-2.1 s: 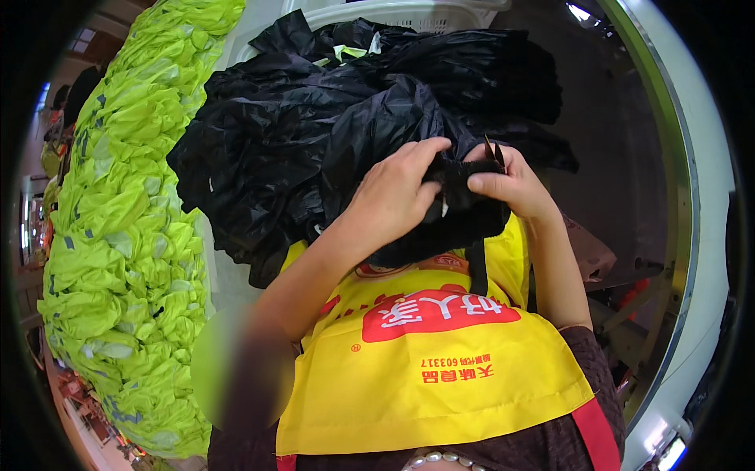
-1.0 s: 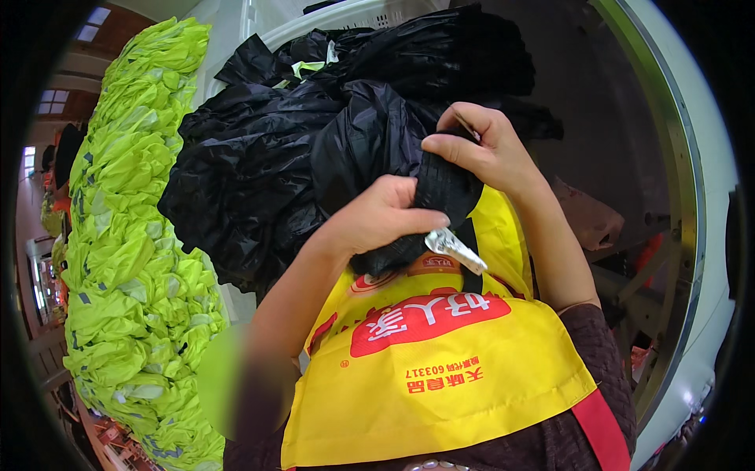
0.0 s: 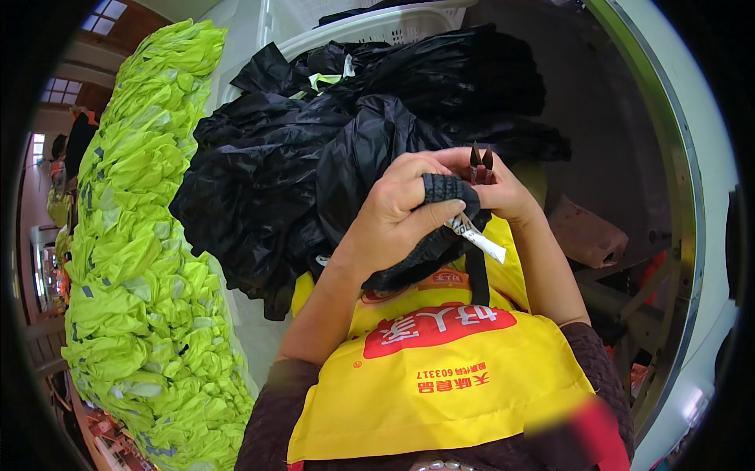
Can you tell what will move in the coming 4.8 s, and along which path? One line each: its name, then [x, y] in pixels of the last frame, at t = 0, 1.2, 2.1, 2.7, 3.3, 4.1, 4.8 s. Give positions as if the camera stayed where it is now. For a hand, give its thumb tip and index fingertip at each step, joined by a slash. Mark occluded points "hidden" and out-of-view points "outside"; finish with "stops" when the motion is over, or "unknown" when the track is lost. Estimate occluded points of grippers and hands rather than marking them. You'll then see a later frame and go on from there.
metal thread snips: [481, 166] [494, 160] [447, 207] [460, 207] [439, 214] [497, 139] [495, 174]
black pants with elastic waistband: [380, 144] [404, 156] [405, 156] [404, 158] [413, 159] [398, 174] [402, 166]
left hand: [451, 211]/[453, 201] [422, 209]/[427, 207] [435, 227]/[442, 220] [424, 228]/[431, 224] [424, 235]/[434, 228] [353, 172]/[366, 163] [336, 162]/[354, 151]
right hand: [462, 192]/[423, 156] [496, 175]/[477, 178] [462, 213]/[455, 212] [474, 213]/[468, 219] [455, 218]/[459, 220] [479, 154]/[476, 166] [457, 188]/[460, 189]

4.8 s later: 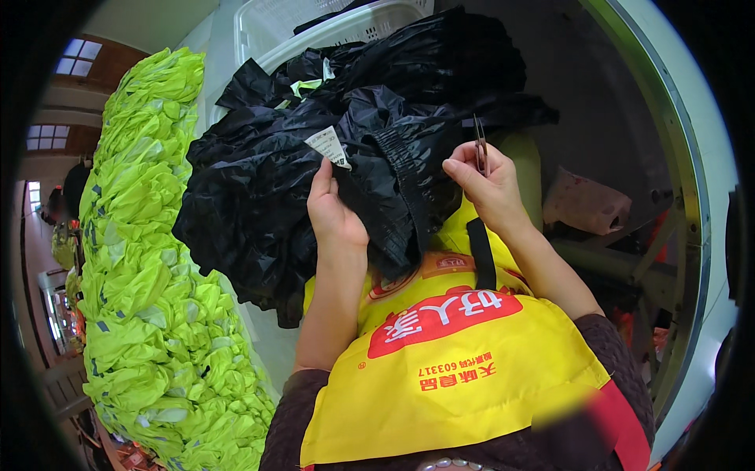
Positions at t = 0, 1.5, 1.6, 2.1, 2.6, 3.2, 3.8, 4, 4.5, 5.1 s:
metal thread snips: [481, 148] [412, 134] [439, 138] [466, 248] [346, 155] [374, 189] [438, 134] [405, 171] [440, 149] [431, 184]
black pants with elastic waistband: [389, 155] [372, 149] [381, 145] [361, 168] [356, 180] [357, 149] [365, 154] [358, 151] [364, 152] [371, 150]
left hand: [325, 161]/[341, 148] [321, 114]/[335, 102] [324, 111]/[332, 97] [260, 165]/[259, 138] [296, 178]/[300, 161] [354, 190]/[361, 166] [366, 179]/[378, 165] [370, 182]/[380, 160] [380, 189]/[394, 165] [382, 185]/[394, 170]
right hand: [446, 168]/[449, 168] [402, 182]/[431, 150] [426, 163]/[437, 142] [468, 246]/[465, 237] [341, 171]/[345, 151] [361, 196]/[350, 182] [409, 171]/[410, 153] [389, 201]/[387, 167] [409, 172]/[414, 168] [436, 200]/[448, 187]

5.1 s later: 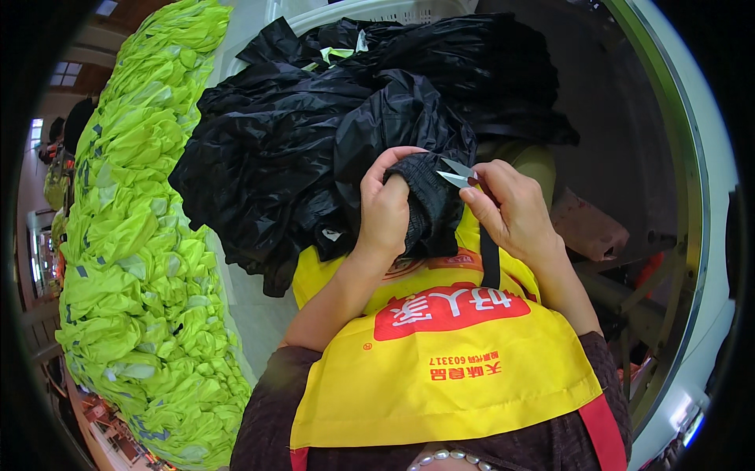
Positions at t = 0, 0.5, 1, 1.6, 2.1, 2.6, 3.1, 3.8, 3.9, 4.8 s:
metal thread snips: [461, 177] [479, 163] [436, 201] [435, 181] [551, 136] [602, 119] [406, 171] [409, 245] [427, 208] [520, 177]
black pants with elastic waistband: [399, 130] [402, 130] [398, 125] [401, 120] [334, 139] [359, 135] [343, 146] stops
black pants with elastic waistband: hidden hidden hidden hidden hidden hidden [451, 99] [438, 146] [442, 141] [426, 127]
left hand: [411, 167]/[426, 154] [417, 170]/[433, 154] [408, 160]/[422, 143] [394, 166]/[407, 142] [224, 263]/[220, 245] [191, 309]/[176, 240] outside [403, 196]/[402, 189] [407, 196]/[406, 188] [449, 232]/[390, 148]
right hand: [465, 194]/[477, 184] [473, 191]/[479, 187] [437, 199]/[444, 184] [434, 191]/[440, 177] [554, 121]/[551, 128] [576, 105]/[582, 102] [384, 206]/[372, 156] [417, 257]/[410, 224] [429, 238]/[427, 191] [454, 152]/[432, 140]

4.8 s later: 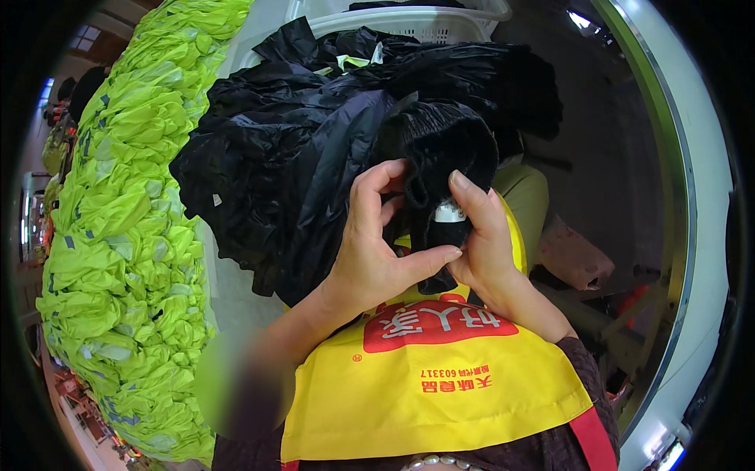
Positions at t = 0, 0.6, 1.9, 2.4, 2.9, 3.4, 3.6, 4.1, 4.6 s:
metal thread snips: [514, 202] [557, 193] [541, 156] [520, 123] [462, 153] [491, 166] [501, 171] [565, 161] [477, 196]
black pants with elastic waistband: [434, 147] [445, 169] [476, 186] [477, 173] [420, 140] [433, 139] [432, 141] [438, 146] [443, 146]
left hand: [443, 247]/[399, 163] [349, 180]/[360, 162] [457, 225]/[454, 228] [474, 230]/[479, 227] [471, 195]/[476, 186] [470, 196]/[457, 191] [463, 198]/[450, 195] [463, 199]/[455, 194] [460, 204]/[461, 200]
right hand: [457, 174]/[438, 160] [553, 192]/[534, 182] [513, 170]/[520, 172] [493, 135]/[497, 138] [443, 176]/[445, 176] [464, 179]/[451, 171] [470, 173]/[461, 165] [542, 159]/[515, 160] [489, 203]/[483, 212]

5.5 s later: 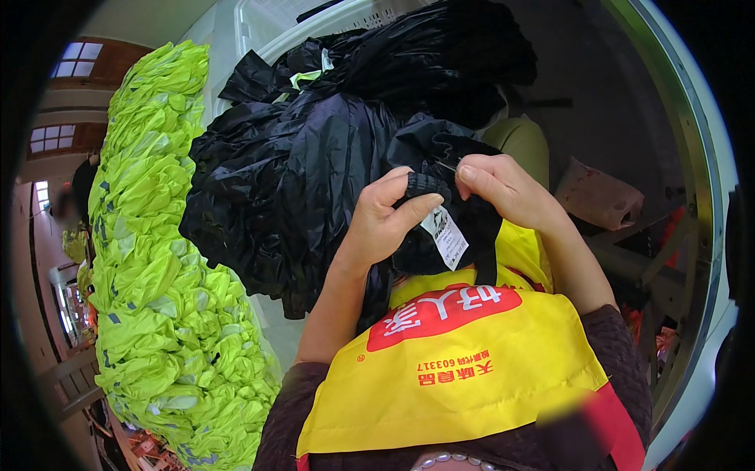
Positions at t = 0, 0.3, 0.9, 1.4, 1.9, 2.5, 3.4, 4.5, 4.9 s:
metal thread snips: [449, 168] [448, 183] [446, 191] [441, 187] [467, 176] [466, 170] [452, 157] [448, 247] [399, 268]
black pants with elastic waistband: [392, 144] [394, 143] [398, 145] [397, 146] [395, 146] [385, 144] [390, 141] [296, 214] [314, 184]
left hand: [434, 203]/[433, 199] [434, 206]/[433, 198] [439, 209]/[439, 201] [440, 217]/[442, 205] [447, 214]/[447, 205] [432, 197]/[430, 189] [429, 194]/[427, 189] [249, 206]/[247, 194] [316, 174]/[339, 166]
right hand: [462, 171]/[467, 195] [462, 186]/[466, 206] [456, 197]/[472, 201] [453, 191]/[470, 202] [436, 195]/[427, 170] [436, 180]/[447, 171] [460, 167]/[461, 172] [439, 243]/[453, 235] [401, 270]/[388, 261]

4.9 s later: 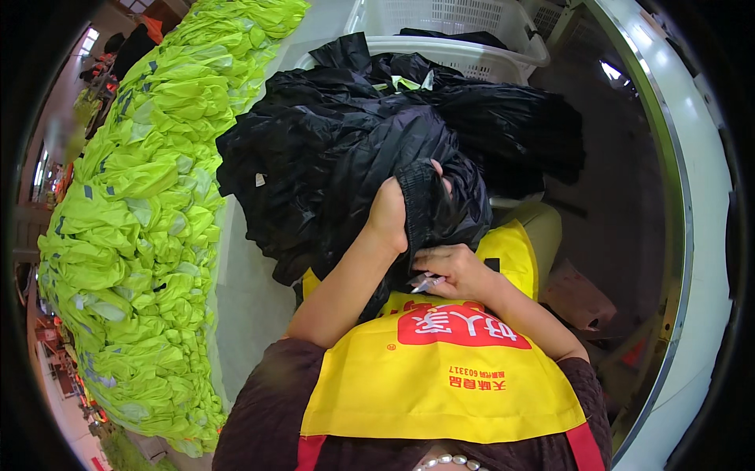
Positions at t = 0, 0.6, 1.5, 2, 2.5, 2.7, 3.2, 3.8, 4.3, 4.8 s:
metal thread snips: [427, 281] [467, 197] [525, 159] [447, 169] [635, 257] [584, 224] [477, 194] [549, 188] [564, 179] [565, 181]
black pants with elastic waistband: [419, 171] [439, 166] [416, 171] [390, 163] [390, 163] [390, 163] hidden hidden hidden hidden
black pants with elastic waistband: hidden hidden hidden [475, 155] [525, 169] [499, 152] [432, 150] [473, 176] [465, 191] [475, 184]
left hand: [411, 165]/[436, 170] [438, 201]/[456, 205] [325, 267]/[343, 246] [481, 216]/[474, 186] [566, 270]/[578, 251] [525, 227]/[533, 215] [404, 167]/[410, 162] [452, 107]/[456, 84] [403, 171]/[407, 125] [469, 189]/[476, 184]
right hand: [427, 284]/[421, 271] [443, 201]/[435, 197] [528, 164]/[531, 162] [445, 177]/[457, 176] [591, 240]/[594, 233] [544, 243]/[554, 199] [463, 198]/[473, 178] [535, 200]/[518, 189] [554, 188]/[542, 191] [543, 193]/[541, 190]

